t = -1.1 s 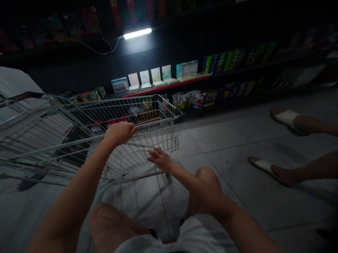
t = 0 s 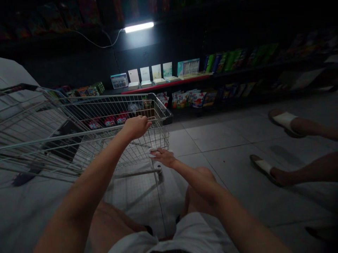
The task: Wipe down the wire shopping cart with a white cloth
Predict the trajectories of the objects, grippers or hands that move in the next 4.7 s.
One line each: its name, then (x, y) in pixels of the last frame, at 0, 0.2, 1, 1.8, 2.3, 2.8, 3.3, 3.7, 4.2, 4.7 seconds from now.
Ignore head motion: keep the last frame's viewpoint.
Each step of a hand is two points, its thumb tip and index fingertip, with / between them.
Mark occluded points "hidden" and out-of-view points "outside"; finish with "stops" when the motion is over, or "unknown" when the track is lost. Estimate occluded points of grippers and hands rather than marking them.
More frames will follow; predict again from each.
wire shopping cart: (87, 137) (85, 137) (84, 138) (79, 137) (80, 136) (76, 142) (80, 142) (80, 141) (81, 141) (79, 137)
white cloth: (153, 153) (154, 153) (158, 154) (168, 114) (153, 123) (153, 123) (156, 168) (147, 160) (147, 180) (144, 158)
left hand: (150, 123)/(145, 124) (148, 124)/(143, 124) (140, 126)/(134, 128) (135, 127)/(128, 130) (134, 130)/(126, 134) (124, 139)/(118, 146) (153, 138)/(145, 139) (156, 142)/(145, 139) (153, 141)/(143, 141) (139, 145)/(130, 145)

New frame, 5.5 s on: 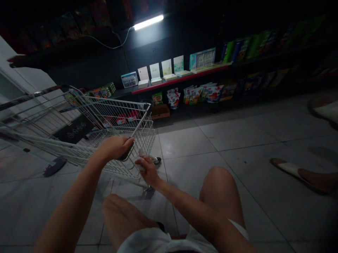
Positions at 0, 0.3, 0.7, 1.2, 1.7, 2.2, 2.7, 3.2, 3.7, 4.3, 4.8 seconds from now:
wire shopping cart: (90, 134) (90, 132) (93, 132) (90, 134) (89, 138) (88, 138) (88, 138) (88, 134) (92, 136) (102, 132) (112, 129)
white cloth: (140, 164) (149, 122) (129, 156) (149, 157) (139, 154) (146, 148) (143, 155) (139, 147) (154, 152) (156, 141) (157, 122)
left hand: (134, 138)/(127, 148) (132, 135)/(129, 143) (130, 136)/(127, 143) (127, 146)/(122, 147) (124, 147)/(120, 150) (118, 153)/(114, 157) (119, 153)/(115, 153) (137, 127)/(134, 130) (138, 132)/(134, 137) (141, 135)/(136, 140) (142, 138)/(137, 143)
right hand: (142, 167)/(136, 161) (150, 129)/(148, 120) (130, 168)/(124, 159) (149, 168)/(145, 158) (136, 158)/(137, 145) (143, 148)/(145, 139) (143, 160)/(143, 148) (141, 148)/(141, 137) (153, 159)/(152, 148) (156, 145)/(158, 136) (158, 130)/(150, 123)

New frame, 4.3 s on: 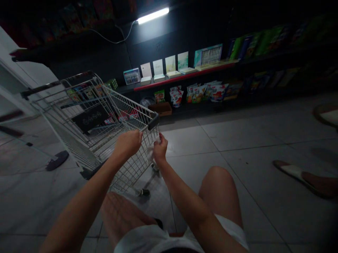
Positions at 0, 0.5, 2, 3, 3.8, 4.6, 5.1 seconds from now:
wire shopping cart: (103, 130) (113, 128) (128, 121) (132, 123) (130, 122) (127, 124) (124, 125)
white cloth: (158, 141) (159, 122) (166, 146) (170, 158) (152, 170) (157, 132) (151, 111)
left hand: (142, 134)/(138, 139) (144, 137)/(138, 142) (158, 133)/(152, 136) (157, 136)/(149, 138) (158, 135)/(149, 137) (149, 133)/(145, 140) (133, 145)/(125, 155)
right hand: (157, 144)/(160, 135) (160, 129)/(152, 122) (164, 145)/(165, 137) (172, 154)/(168, 147) (156, 161)/(159, 158) (164, 137)/(153, 133) (160, 116)/(148, 113)

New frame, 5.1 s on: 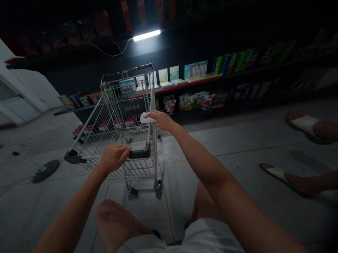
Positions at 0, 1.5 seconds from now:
wire shopping cart: (123, 130) (132, 130)
white cloth: (147, 117) (149, 175)
left hand: (130, 149)/(123, 159) (137, 157)/(128, 162)
right hand: (155, 122)/(145, 118) (149, 160)/(151, 153)

